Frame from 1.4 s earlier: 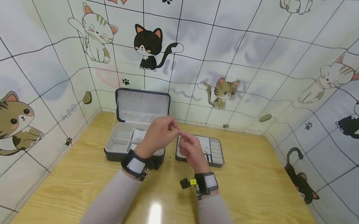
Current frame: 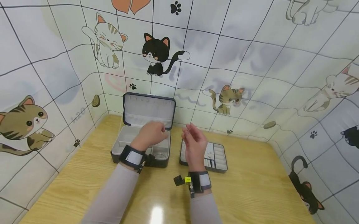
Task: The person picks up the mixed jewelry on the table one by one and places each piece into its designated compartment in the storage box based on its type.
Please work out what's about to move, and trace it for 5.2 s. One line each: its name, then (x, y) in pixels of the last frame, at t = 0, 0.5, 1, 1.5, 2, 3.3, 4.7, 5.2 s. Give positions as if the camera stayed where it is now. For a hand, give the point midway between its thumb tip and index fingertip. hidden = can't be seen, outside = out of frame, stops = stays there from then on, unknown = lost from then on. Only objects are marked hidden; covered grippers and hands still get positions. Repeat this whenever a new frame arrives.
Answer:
thin chain necklace: (181, 140) (185, 138) (182, 132) (175, 125) (170, 116) (161, 114) (161, 120) hidden
left hand: (167, 134) (166, 122) (162, 125) (163, 126) (160, 129) (159, 135) (157, 125) (156, 125)
right hand: (189, 128) (191, 124) (187, 118) (180, 112) (175, 104) (167, 96) (166, 116) (164, 119)

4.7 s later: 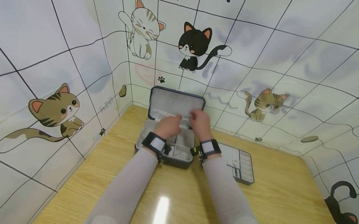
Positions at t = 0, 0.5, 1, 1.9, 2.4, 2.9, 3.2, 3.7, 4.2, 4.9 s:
thin chain necklace: (187, 119) hidden hidden (190, 119) (193, 118) (195, 119) (193, 119) (195, 123) stops
left hand: (182, 124) (181, 124) (181, 126) (183, 124) (182, 125) (183, 124) (184, 120) (199, 123) stops
right hand: (193, 116) (190, 118) (192, 122) (194, 118) (199, 116) (202, 117) (201, 119) (200, 123) stops

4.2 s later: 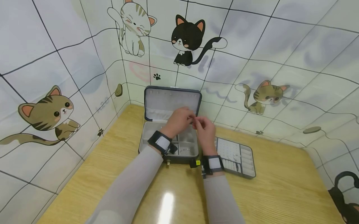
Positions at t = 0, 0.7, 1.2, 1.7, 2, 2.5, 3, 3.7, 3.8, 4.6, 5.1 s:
thin chain necklace: (193, 119) (193, 120) (192, 121) (192, 119) (193, 115) (192, 106) stops
left hand: (197, 118) (196, 118) (192, 121) (194, 117) (194, 108) (195, 93) (193, 93) (193, 95) (192, 96) (187, 118) (187, 121)

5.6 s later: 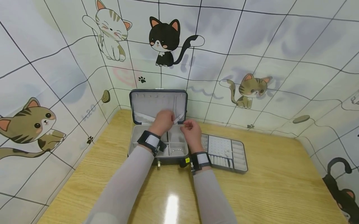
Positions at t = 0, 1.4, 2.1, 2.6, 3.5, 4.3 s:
left hand: (175, 122) (173, 116) (178, 120) (180, 130) (201, 152) (207, 158)
right hand: (185, 125) (182, 124) (185, 132) (184, 137) (231, 148) (253, 150)

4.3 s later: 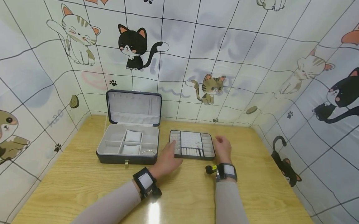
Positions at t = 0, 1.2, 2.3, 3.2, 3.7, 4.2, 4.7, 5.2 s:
gray jewelry insert tray: (192, 145) (192, 145) (195, 144) (188, 137) (179, 135) (171, 135) (164, 134) (158, 132)
left hand: (180, 150) (178, 151) (176, 147) (167, 139) (156, 139) (147, 138) (140, 137) (133, 135)
right hand: (218, 139) (215, 151) (219, 151) (213, 146) (205, 142) (198, 141) (192, 140) (186, 138)

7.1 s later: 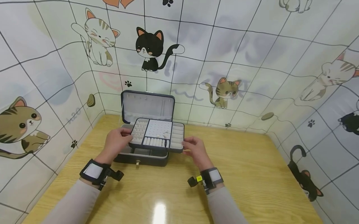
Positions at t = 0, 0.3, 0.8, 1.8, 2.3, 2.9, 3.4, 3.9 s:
gray jewelry insert tray: (158, 135) (154, 134) (152, 134) (147, 133) (145, 133) (143, 134) stops
left hand: (133, 134) (129, 132) (127, 132) (122, 130) (120, 130) (118, 129) (118, 130) (119, 132)
right hand: (185, 142) (181, 143) (178, 144) (173, 144) (171, 145) (168, 148) stops

